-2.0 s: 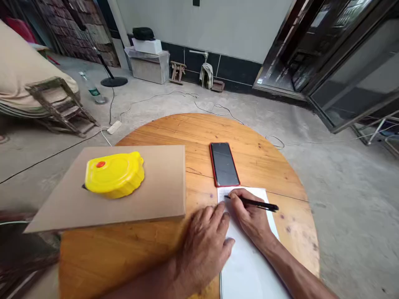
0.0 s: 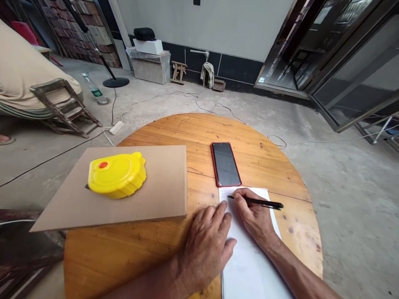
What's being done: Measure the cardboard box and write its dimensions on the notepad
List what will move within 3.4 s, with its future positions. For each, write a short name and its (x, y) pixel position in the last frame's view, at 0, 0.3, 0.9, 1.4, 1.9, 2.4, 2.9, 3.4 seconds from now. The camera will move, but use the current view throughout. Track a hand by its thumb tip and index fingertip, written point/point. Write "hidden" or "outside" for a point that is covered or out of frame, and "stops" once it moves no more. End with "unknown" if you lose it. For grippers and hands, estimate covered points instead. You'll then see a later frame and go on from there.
black pen: (256, 201) (262, 202) (273, 209) (253, 216) stops
yellow tape measure: (118, 174) (118, 174) (118, 174) (118, 174) (118, 174) (118, 174) (118, 174) (145, 194)
brown cardboard box: (125, 188) (125, 188) (125, 188) (125, 188) (125, 188) (125, 188) (136, 192) (136, 196)
left hand: (231, 238)/(231, 218) (231, 237)/(230, 217) (229, 240)/(231, 219) (230, 243)/(233, 220) outside/(236, 261) outside (38, 225)/(52, 194) (25, 248)/(55, 205)
right hand: (236, 193)/(232, 199) (240, 192)/(237, 198) (260, 196)/(253, 185) (277, 229)/(254, 205) (290, 257)/(266, 230) (257, 261)/(245, 234) (147, 224)/(152, 181) (107, 238)/(146, 168)

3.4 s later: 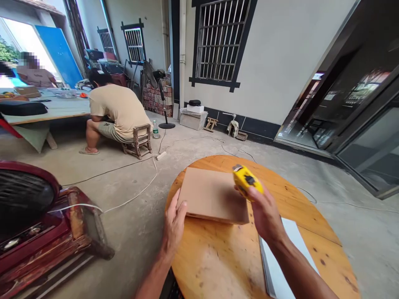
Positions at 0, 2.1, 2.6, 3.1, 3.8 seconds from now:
yellow tape measure: (247, 183) hidden hidden (337, 277) (305, 235)
brown cardboard box: (213, 196) (209, 225) (209, 225) (230, 236) (224, 232)

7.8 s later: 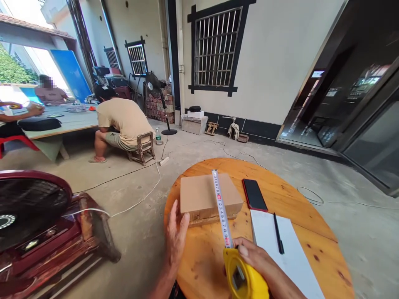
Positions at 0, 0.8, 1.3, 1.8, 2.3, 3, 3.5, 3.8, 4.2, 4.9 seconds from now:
black pen: (278, 233) (278, 233) (278, 233) (278, 233) (278, 233) (278, 233) (278, 233) (278, 238) (334, 231) (287, 218)
yellow tape measure: (244, 277) (234, 259) (241, 280) (234, 267) (228, 256) (205, 189) stops
left hand: (184, 212)/(177, 201) (186, 213)/(181, 203) (176, 217)/(169, 205) (180, 235)/(179, 226) (203, 257)/(203, 241) (190, 231)/(179, 214) (205, 249)/(201, 229) (271, 270)/(276, 267) (274, 261)/(274, 260) (282, 268)/(281, 247)
right hand: (240, 245)/(229, 249) (228, 228)/(216, 237) (239, 269)/(226, 265) unknown

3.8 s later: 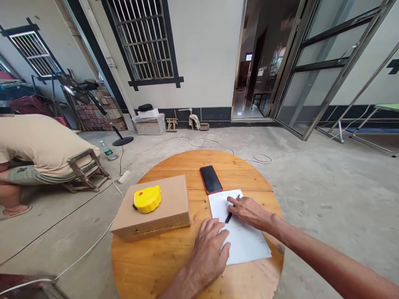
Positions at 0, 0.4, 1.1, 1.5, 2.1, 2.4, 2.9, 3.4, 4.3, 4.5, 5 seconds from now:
black pen: (233, 209) (258, 189) (233, 192) (234, 195) (233, 198) (236, 194) (234, 195) stops
left hand: (224, 244)/(229, 239) (229, 233)/(229, 232) (235, 235)/(234, 218) (231, 230)/(225, 211) (231, 230)/(225, 209) (231, 225)/(225, 208) stops
right hand: (238, 210)/(235, 214) (248, 185)/(242, 187) (220, 188)/(220, 193) (222, 192)/(222, 198) (221, 195)/(220, 199) (224, 191)/(223, 196) (222, 192)/(221, 197) stops

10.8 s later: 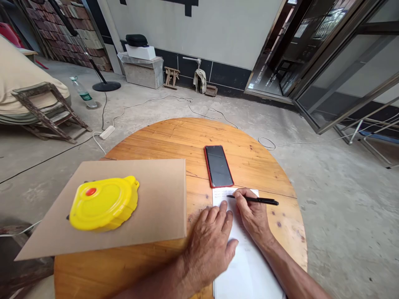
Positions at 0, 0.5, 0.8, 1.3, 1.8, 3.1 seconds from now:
black pen: (253, 199) (253, 200) (253, 200) (263, 200) (251, 216) (250, 287)
left hand: (237, 242)/(233, 214) (237, 241)/(233, 214) (237, 241)/(233, 214) (237, 241)/(232, 214) (236, 241)/(233, 214) outside/(24, 227)
right hand: (237, 192)/(235, 199) (237, 193)/(234, 199) (237, 193)/(234, 200) (245, 189)/(241, 192) (253, 208)/(241, 198) (89, 233)/(104, 175)

